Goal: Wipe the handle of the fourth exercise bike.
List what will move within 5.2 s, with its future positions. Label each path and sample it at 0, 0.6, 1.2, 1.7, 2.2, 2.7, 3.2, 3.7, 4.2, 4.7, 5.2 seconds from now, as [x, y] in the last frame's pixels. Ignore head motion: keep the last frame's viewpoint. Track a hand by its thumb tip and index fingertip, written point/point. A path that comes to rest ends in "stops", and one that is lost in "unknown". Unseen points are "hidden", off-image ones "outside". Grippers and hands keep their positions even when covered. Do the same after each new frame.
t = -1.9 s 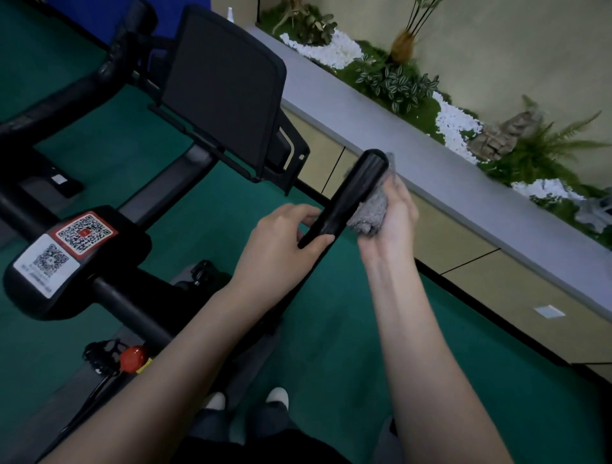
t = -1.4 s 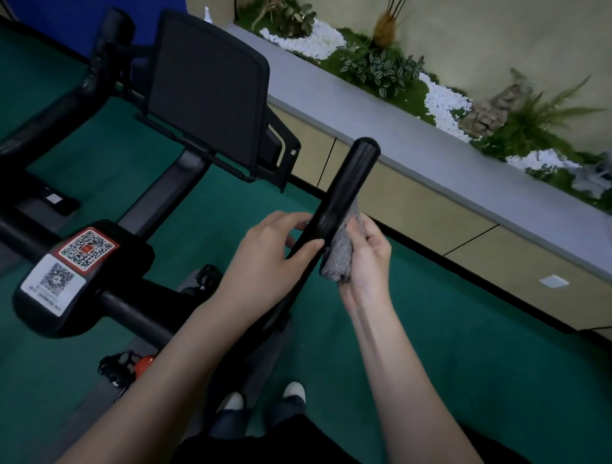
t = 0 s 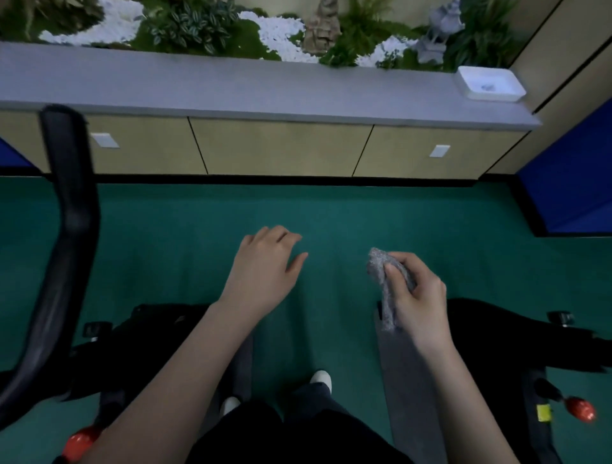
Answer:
gray cleaning cloth: [385, 282] [411, 243] [360, 153] [322, 101] [291, 70] [184, 49] [95, 45] outside outside outside outside
left hand: [304, 251]/[298, 235] [322, 254]/[303, 232] [287, 179]/[271, 168] [254, 157]/[233, 156] [241, 130]/[216, 133] [152, 116]/[129, 125] [79, 127]/[58, 143] outside outside outside outside
right hand: [386, 265]/[380, 261] [409, 227]/[404, 225] [359, 141]/[355, 138] [318, 93]/[313, 90] [284, 60]/[280, 60] [171, 41]/[166, 40] [81, 42]/[79, 41] outside outside outside outside

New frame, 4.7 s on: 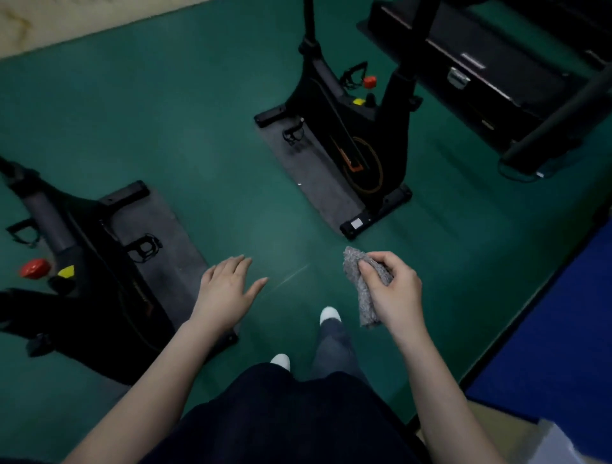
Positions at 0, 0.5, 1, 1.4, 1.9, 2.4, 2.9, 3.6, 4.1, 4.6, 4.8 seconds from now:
gray cleaning cloth: [361, 280] [355, 154] [277, 124] [206, 87] [97, 95] [4, 79] outside outside outside outside outside
left hand: [264, 276]/[249, 254] [258, 214]/[232, 207] [217, 192]/[191, 195] [154, 158]/[130, 165] [101, 186]/[84, 211] [75, 176]/[68, 212] [63, 211]/[67, 260] outside outside outside outside
right hand: [359, 263]/[361, 261] [348, 141]/[348, 139] [265, 116]/[264, 113] [192, 80]/[189, 77] [81, 96]/[77, 92] outside outside outside outside outside outside

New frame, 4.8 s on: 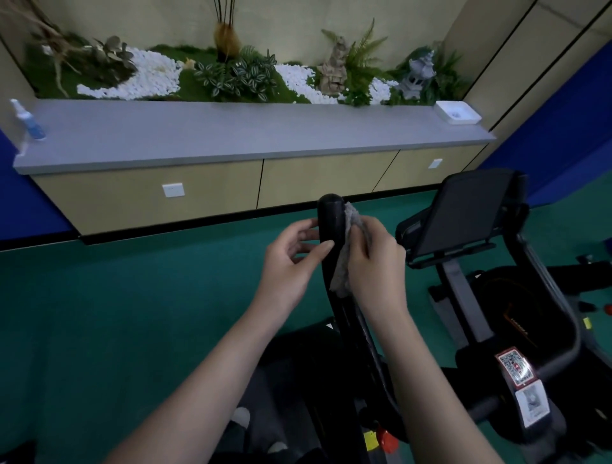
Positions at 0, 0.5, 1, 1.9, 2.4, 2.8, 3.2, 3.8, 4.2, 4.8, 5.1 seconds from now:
gray cleaning cloth: [345, 246] [341, 226] [329, 226] [317, 256] [309, 255] [319, 258] [338, 272] [354, 203] [346, 215] [346, 229] [345, 281]
left hand: [330, 243]/[324, 220] [328, 243]/[325, 220] [323, 251]/[319, 229] [337, 276]/[328, 263] [339, 279]/[328, 269] [338, 279]/[328, 268] [331, 282]/[328, 269] [334, 257]/[329, 239] [334, 256]/[329, 239] [322, 257]/[320, 237] [318, 250]/[321, 239]
right hand: [356, 226]/[347, 224] [352, 210]/[357, 205] [335, 222]/[333, 212] [309, 255]/[308, 254] [305, 248]/[303, 250] [323, 253]/[315, 254] [343, 271]/[337, 268] [366, 184]/[362, 181] [349, 196]/[338, 198] [350, 209]/[333, 203] [355, 255]/[345, 244]

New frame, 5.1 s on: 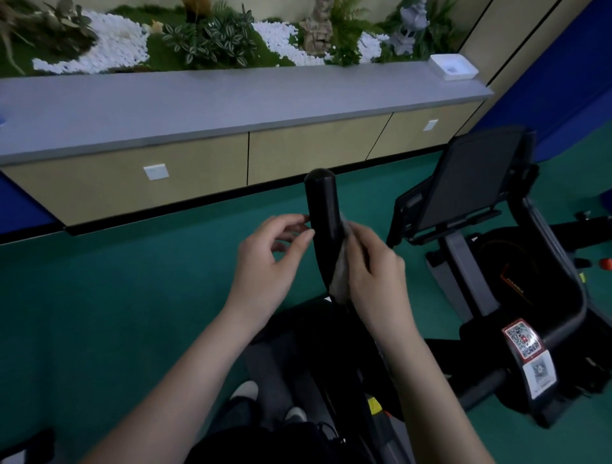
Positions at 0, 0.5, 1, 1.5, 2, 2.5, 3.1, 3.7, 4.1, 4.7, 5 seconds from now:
gray cleaning cloth: [341, 263] [357, 276] [351, 286] [347, 297] [358, 279] [358, 287] [370, 314] [368, 320] [345, 309] [324, 303] [331, 317]
left hand: [310, 232]/[313, 220] [348, 206]/[341, 206] [345, 203]/[334, 210] [346, 204]/[333, 211] [352, 210]/[344, 213] [354, 221]/[337, 227] stops
right hand: [351, 234]/[339, 222] [365, 258]/[359, 246] [347, 269]/[343, 258] [335, 285]/[330, 281] [361, 253]/[351, 249] [355, 253]/[344, 253] [368, 296]/[367, 296] [377, 308]/[382, 303] [347, 309]/[358, 301] [325, 298]/[334, 302] [333, 320]/[339, 322]

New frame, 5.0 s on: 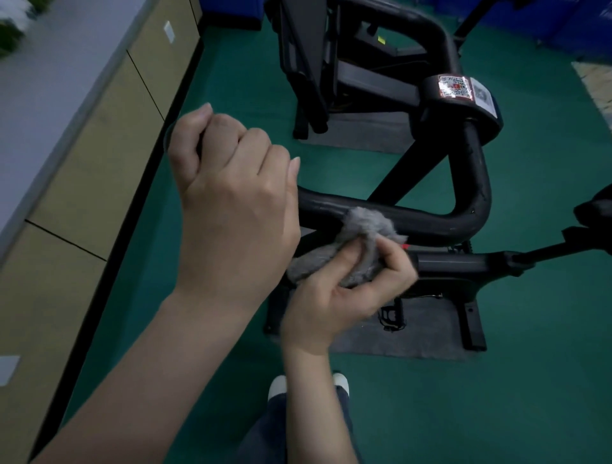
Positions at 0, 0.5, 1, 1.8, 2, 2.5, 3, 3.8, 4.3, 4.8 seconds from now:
gray cleaning cloth: [355, 243] [323, 243] [310, 271] [317, 274] [339, 274] [393, 280] [397, 284] [480, 234] [471, 223] [457, 200]
left hand: [281, 142]/[261, 171] [282, 143]/[262, 171] [279, 142]/[260, 171] [277, 143]/[261, 169] [295, 148]/[272, 166] [369, 206]/[353, 193] [369, 198]/[352, 193] stops
right hand: [360, 244]/[366, 238] [328, 241]/[333, 233] [330, 239]/[330, 233] [312, 250]/[328, 238] [335, 251]/[351, 237] [390, 255]/[396, 229] [397, 261]/[404, 240] [470, 233]/[478, 217] [462, 225]/[460, 215] [431, 194]/[420, 197]

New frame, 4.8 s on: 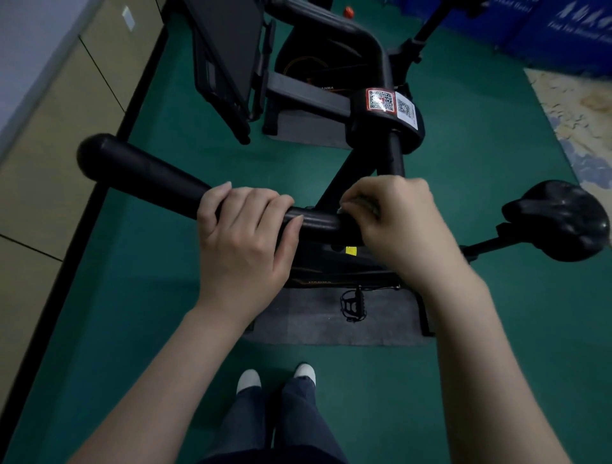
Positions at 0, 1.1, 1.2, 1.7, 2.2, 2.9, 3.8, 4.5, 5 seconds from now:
gray cleaning cloth: [371, 206] [363, 201] [387, 192] [404, 227] [411, 211] [406, 225] [409, 166] [395, 150] [411, 193]
left hand: [290, 205]/[279, 200] [334, 211]/[318, 207] [333, 211]/[319, 208] [330, 208]/[317, 208] [329, 205]/[314, 209] [330, 205]/[315, 208] [343, 204]/[331, 208] [341, 204]/[328, 213] [336, 199]/[319, 201]
right hand: [349, 200]/[341, 202] [372, 196]/[366, 198] [395, 193]/[387, 188] [405, 224]/[405, 211] [421, 203]/[424, 195] [417, 209]/[421, 207] [407, 158]/[405, 150] [388, 149]/[382, 156] [363, 200]/[355, 206]

